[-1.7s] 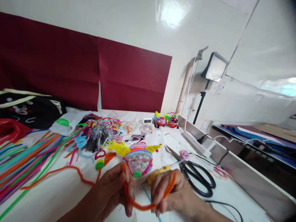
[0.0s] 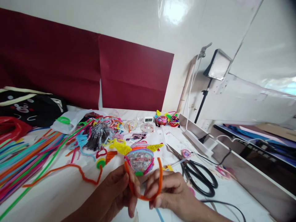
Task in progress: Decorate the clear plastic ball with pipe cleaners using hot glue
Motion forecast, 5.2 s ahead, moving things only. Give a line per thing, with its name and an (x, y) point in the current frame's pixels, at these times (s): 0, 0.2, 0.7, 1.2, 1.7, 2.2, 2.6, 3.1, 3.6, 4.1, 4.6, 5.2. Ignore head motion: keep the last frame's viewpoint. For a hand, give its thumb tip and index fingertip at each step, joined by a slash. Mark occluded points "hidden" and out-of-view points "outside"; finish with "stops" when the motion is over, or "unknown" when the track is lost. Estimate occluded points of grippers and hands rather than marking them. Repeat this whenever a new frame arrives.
short orange pipe cleaner: (145, 199) (144, 199) (145, 196) (147, 185) (149, 173) (146, 174) (143, 175) (144, 174) stops
left hand: (131, 172)/(132, 187) (133, 174)/(132, 186) (133, 177)/(132, 188) (132, 163)/(131, 176) (128, 158)/(126, 163) (127, 159)/(125, 163) (127, 160)/(126, 164) (126, 159)/(126, 162) (128, 161)/(127, 162) (129, 160)/(127, 160) (131, 160)/(128, 159) (130, 160)/(126, 155)
right hand: (154, 209)/(148, 201) (152, 209)/(149, 202) (149, 200)/(147, 196) (151, 191)/(154, 190) (156, 172)/(156, 177) (149, 172)/(156, 181) (148, 171)/(152, 181) (148, 170)/(151, 181) (149, 170)/(151, 179) (149, 172)/(151, 181) (150, 173)/(152, 180) (150, 172)/(152, 178)

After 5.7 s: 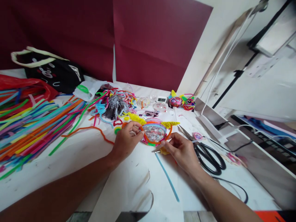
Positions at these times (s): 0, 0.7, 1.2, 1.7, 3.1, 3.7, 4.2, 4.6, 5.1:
short orange pipe cleaner: (158, 144) (157, 143) (158, 143) (160, 143) (171, 137) (172, 140) (169, 141) (158, 146) (156, 145)
decorated clear plastic ball with yellow ears: (154, 133) (154, 133) (154, 133) (154, 133) (157, 135) (158, 134) (159, 133) (146, 110) (148, 114)
yellow hot glue gun: (165, 151) (165, 151) (165, 151) (165, 151) (165, 151) (165, 151) (165, 151) (165, 151) (174, 149)
left hand: (144, 131)/(141, 128) (144, 132)/(140, 128) (141, 132)/(141, 128) (140, 138)/(140, 126) (147, 146)/(150, 127) (149, 149)/(152, 135) (154, 147)/(156, 130) (147, 123)/(143, 109) (148, 129)/(143, 113)
right hand: (161, 141)/(166, 144) (160, 140)/(165, 138) (161, 140)/(166, 140) (163, 139)/(169, 145) (184, 134)/(187, 141) (184, 137)/(187, 142) (179, 141)/(183, 144) (171, 138)/(172, 141) (181, 160)/(181, 151)

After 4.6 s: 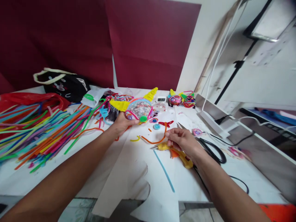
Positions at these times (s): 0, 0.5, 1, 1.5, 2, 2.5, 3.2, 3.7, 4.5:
decorated clear plastic ball with yellow ears: (140, 110) (141, 113) (139, 116) stops
yellow hot glue gun: (173, 150) (173, 145) (181, 138) (191, 130) (192, 141) (187, 141) (183, 147) (182, 149) (185, 150)
left hand: (141, 122)/(139, 110) (142, 128)/(139, 113) (141, 129)/(136, 114) (143, 132)/(136, 110) (145, 134)/(134, 108) (146, 134)/(133, 106) (145, 134)/(134, 107) (145, 134)/(133, 107) (145, 133)/(130, 105)
right hand: (163, 134)/(167, 137) (178, 155)/(179, 147) (182, 149)/(184, 139) (175, 150)/(179, 137) (161, 149)/(177, 143) (159, 149)/(168, 138) (157, 149)/(162, 144) (157, 148)/(158, 147) (160, 151)/(162, 147)

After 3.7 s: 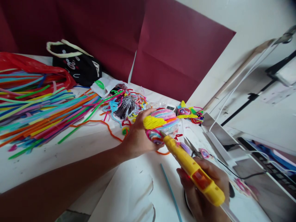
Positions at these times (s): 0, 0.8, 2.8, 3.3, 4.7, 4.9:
left hand: (161, 143)/(158, 110) (161, 142)/(155, 108) (170, 143)/(158, 114) (168, 141)/(156, 114) (164, 141)/(160, 113) (163, 140)/(160, 113)
right hand: (184, 168)/(186, 168) (183, 172)/(188, 167) (188, 175)/(196, 165) (188, 175)/(195, 165) unknown

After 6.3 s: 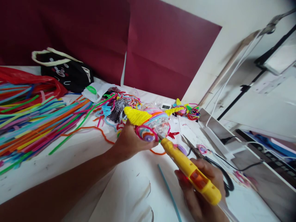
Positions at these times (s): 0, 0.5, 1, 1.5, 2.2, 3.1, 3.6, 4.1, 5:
short orange pipe cleaner: (159, 154) (159, 154) (159, 154) (159, 154) (159, 154) (149, 148) (158, 134) (153, 129) (149, 128)
decorated clear plastic ball with yellow ears: (153, 125) (152, 124) (152, 123) (153, 124) (145, 117) (146, 118) stops
yellow hot glue gun: (190, 170) (190, 170) (191, 169) (191, 170) (190, 169) (160, 171) stops
left hand: (160, 143)/(147, 112) (158, 142)/(148, 119) (159, 141)/(148, 119) (160, 140)/(148, 118) (152, 128)/(141, 108) (151, 130)/(138, 109) (151, 132)/(137, 108) (154, 133)/(141, 107) (153, 134)/(143, 108)
right hand: (181, 176)/(188, 164) (181, 175)/(188, 164) (182, 173)/(188, 164) (183, 174)/(188, 164) (188, 174)/(189, 173) (152, 150)/(152, 151) (166, 144)/(159, 138) (162, 139)/(153, 129) (157, 136)/(147, 126)

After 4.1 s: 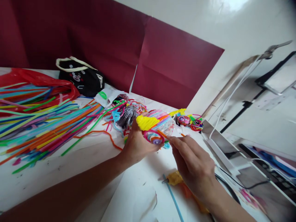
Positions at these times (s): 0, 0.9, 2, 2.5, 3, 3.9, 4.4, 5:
short orange pipe cleaner: (166, 138) (162, 137) (161, 133) (158, 132) (157, 134) (166, 141) stops
left hand: (164, 141)/(153, 116) (163, 143)/(155, 117) (170, 147)/(160, 111) (155, 131)/(157, 114) (155, 130)/(155, 113) (156, 129)/(156, 122) (156, 128)/(157, 125) (155, 128)/(155, 125)
right hand: (174, 149)/(167, 139) (170, 145)/(161, 134) (170, 148)/(162, 134) (167, 151)/(160, 135) (167, 152)/(159, 135) (172, 153)/(166, 144) (171, 151)/(165, 142) (172, 148)/(164, 143)

